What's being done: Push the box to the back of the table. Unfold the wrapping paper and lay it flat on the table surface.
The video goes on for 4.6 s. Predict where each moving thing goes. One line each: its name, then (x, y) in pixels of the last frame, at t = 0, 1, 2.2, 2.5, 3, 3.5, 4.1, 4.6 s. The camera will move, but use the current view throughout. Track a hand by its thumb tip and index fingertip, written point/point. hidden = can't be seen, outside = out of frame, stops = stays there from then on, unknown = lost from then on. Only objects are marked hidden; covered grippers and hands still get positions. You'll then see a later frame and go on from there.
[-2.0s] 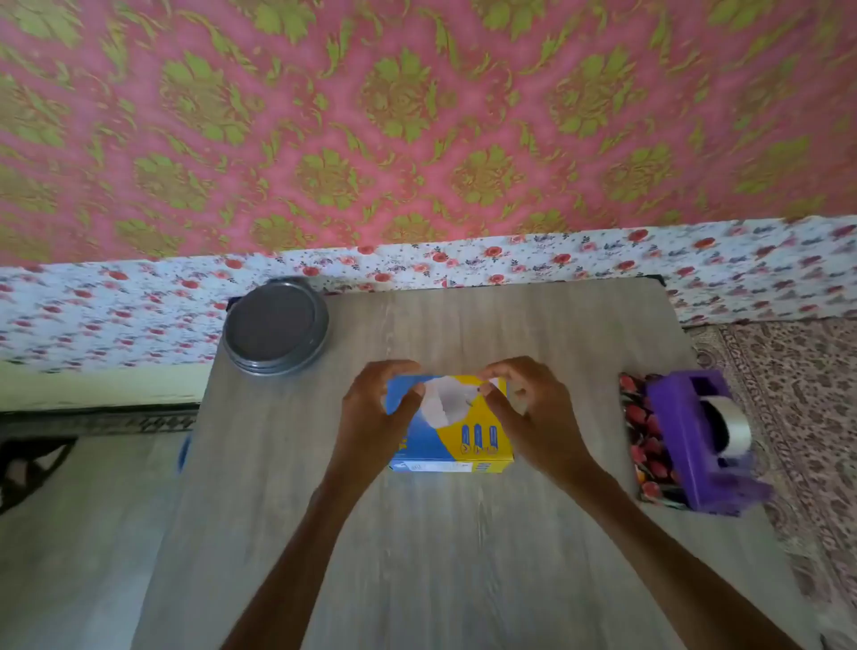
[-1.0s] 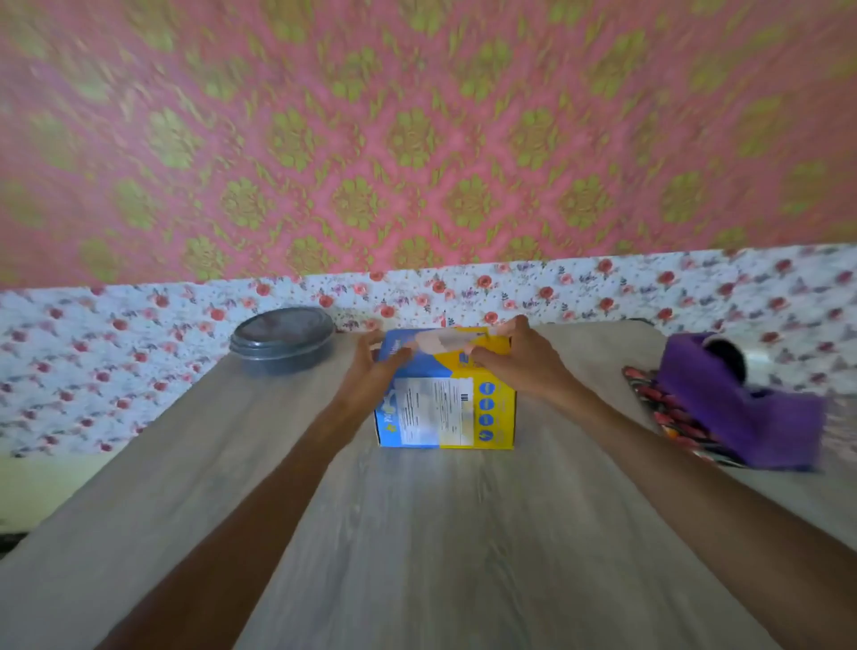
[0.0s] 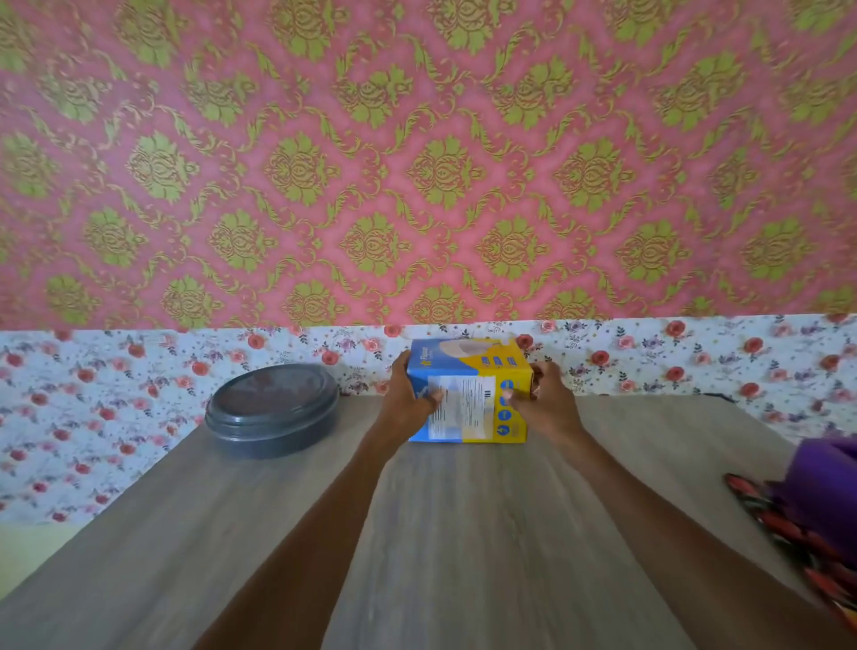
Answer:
tulip-print wrapping paper: (793, 543) (793, 543) (797, 559) (754, 571) (755, 513) (604, 574) (594, 495) (578, 471)
purple tape dispenser: (822, 493) outside outside outside outside stops
left hand: (435, 393)/(409, 356) (739, 598)/(725, 573) (803, 579)/(823, 564) (770, 597)/(782, 555) outside/(790, 635) (635, 637)/(644, 610) (624, 615)/(619, 610) (591, 569)/(577, 564)
right hand: (505, 393)/(527, 374) outside outside outside outside/(846, 540) (697, 573)/(695, 617) (654, 567)/(626, 583) (614, 557)/(598, 569)

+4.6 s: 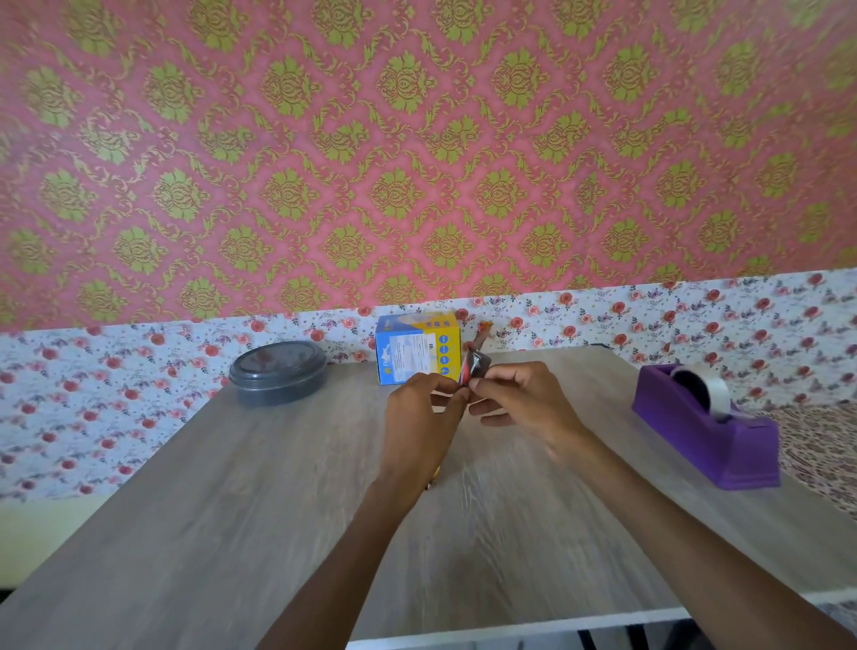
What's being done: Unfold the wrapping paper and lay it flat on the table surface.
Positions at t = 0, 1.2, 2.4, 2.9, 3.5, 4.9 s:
tulip-print wrapping paper: (473, 366) (436, 407) (435, 411) (446, 424) (462, 410) (463, 393)
left hand: (463, 389)/(459, 390) (389, 360)/(384, 327) (408, 364)/(418, 380) (432, 388)/(443, 392) (428, 392)/(432, 409) (415, 419)/(395, 375)
right hand: (474, 383)/(468, 391) (469, 397)/(471, 356) (446, 451)/(446, 396) (455, 397)/(458, 409) (501, 383)/(503, 402) (523, 420)/(528, 358)

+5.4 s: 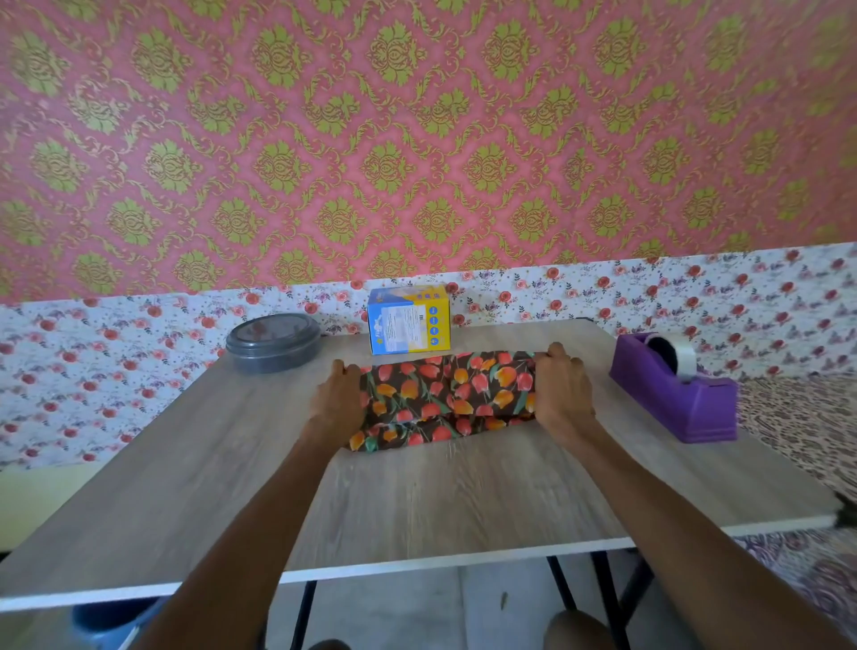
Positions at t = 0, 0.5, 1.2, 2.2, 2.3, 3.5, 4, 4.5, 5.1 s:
tulip-print wrapping paper: (449, 398) (465, 419) (462, 421) (470, 422) (473, 421) (458, 387) (459, 402) (455, 401) (452, 400)
left hand: (362, 402)/(357, 375) (381, 401)/(377, 384) (364, 406)/(365, 405) (451, 418)/(440, 395) (447, 420)/(439, 397) (421, 374)/(441, 359) (431, 409)/(435, 390) (443, 443)/(461, 441) (461, 462)/(468, 426)
right hand: (541, 385)/(542, 363) (549, 379)/(544, 368) (485, 394)/(506, 401) (494, 413)/(498, 392) (502, 409)/(501, 390) (475, 429)/(468, 400) (476, 424)/(477, 422) (493, 426)/(481, 428) (496, 405)/(483, 401)

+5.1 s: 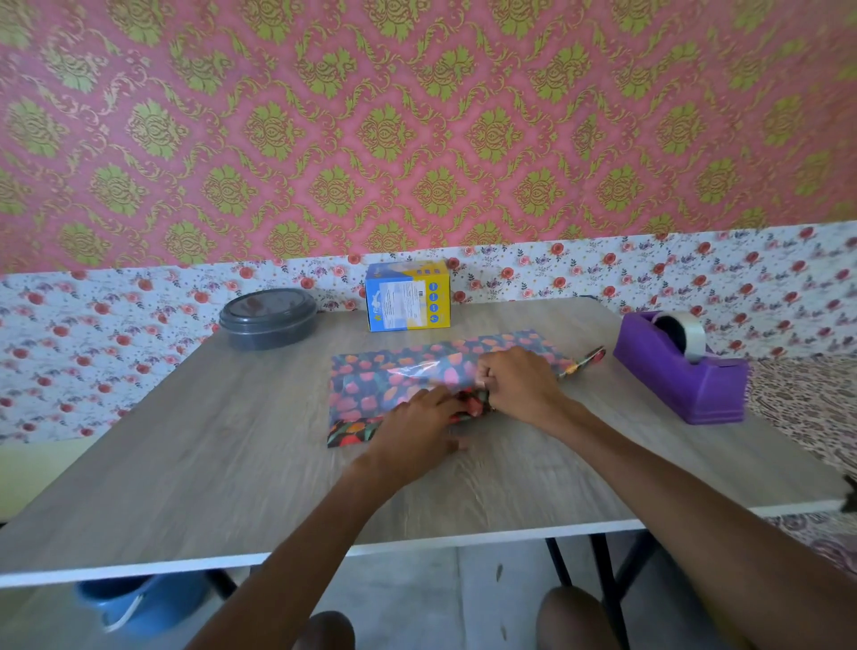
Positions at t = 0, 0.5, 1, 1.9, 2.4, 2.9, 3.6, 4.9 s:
tulip-print wrapping paper: (451, 379) (456, 378) (451, 384) (495, 398) (461, 402) (466, 400) (454, 396) (399, 387)
left hand: (460, 443)/(468, 406) (415, 436)/(444, 429) (402, 430)/(436, 423) (395, 434)/(409, 435) (406, 436)/(405, 440) (343, 426)/(359, 424) (328, 439)/(358, 424) (318, 419)/(328, 413)
right hand: (497, 385)/(484, 381) (498, 373)/(488, 357) (490, 365)/(481, 364) (424, 412)/(419, 412) (454, 359)/(450, 357) (407, 389)/(373, 383) (354, 362)/(352, 367) (348, 295)/(357, 307)

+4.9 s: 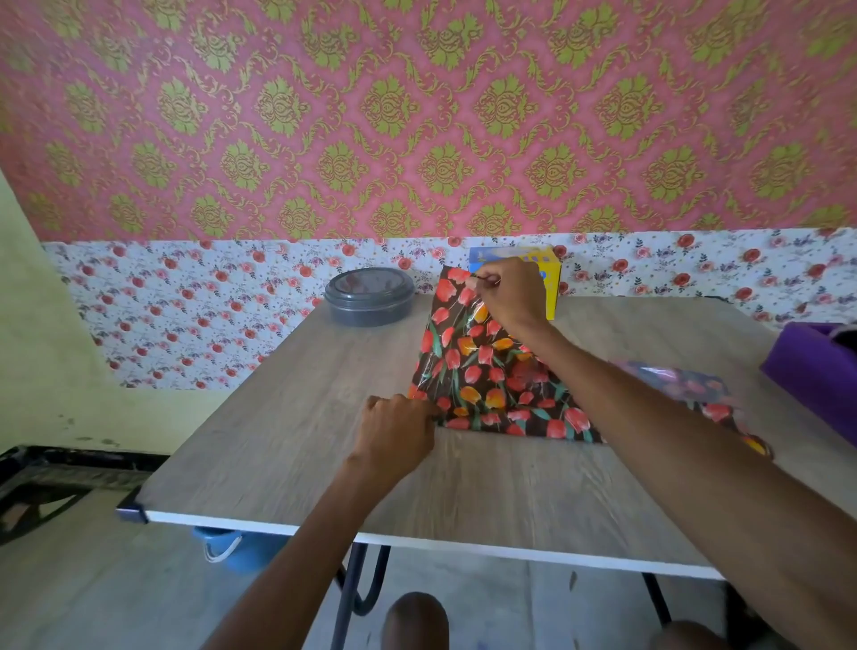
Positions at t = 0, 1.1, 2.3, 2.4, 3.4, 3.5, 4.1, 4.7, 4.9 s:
tulip-print wrapping paper: (516, 382) (531, 379) (540, 359) (543, 361) (549, 373) (549, 374) (557, 373) (574, 357) (572, 359)
left hand: (432, 405)/(438, 400) (514, 420)/(533, 403) (582, 440)/(574, 400) (579, 438)/(587, 379) (665, 441)/(660, 424) (670, 438)/(650, 428) (686, 451)/(658, 437) (684, 454)/(664, 426) (662, 424)/(670, 415)
right hand: (468, 280)/(475, 292) (556, 359)/(560, 347) (625, 320)/(654, 347) (640, 329)/(644, 335) (713, 343)/(708, 339) (736, 289)/(728, 282) (681, 375)/(678, 375) (712, 267)/(684, 264) (723, 287)/(688, 271)

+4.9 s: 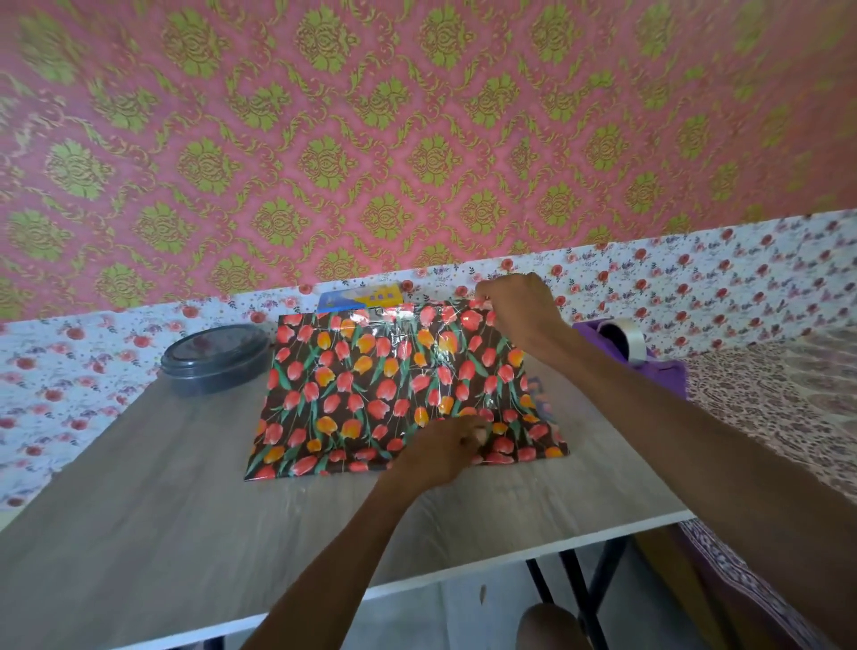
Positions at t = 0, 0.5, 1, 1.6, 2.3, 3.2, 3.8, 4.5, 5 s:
tulip-print wrapping paper: (402, 389) (410, 404) (464, 507) (399, 531) (424, 498) (393, 463) (387, 453) (392, 459) (390, 465)
left hand: (479, 432)/(489, 421) (392, 362)/(405, 314) (385, 574)/(367, 548) (379, 404)/(382, 401) (383, 389)/(388, 382) (328, 350)/(335, 358) (335, 359)/(342, 357) (349, 383)/(329, 374) (351, 379)/(329, 366)
right hand: (507, 306)/(480, 296) (489, 365)/(469, 371) (462, 406)/(461, 423) (461, 406)/(458, 398) (440, 387)/(441, 379) (437, 337)/(437, 338) (407, 361)/(422, 343) (407, 363)/(424, 352) (396, 367)/(425, 350)

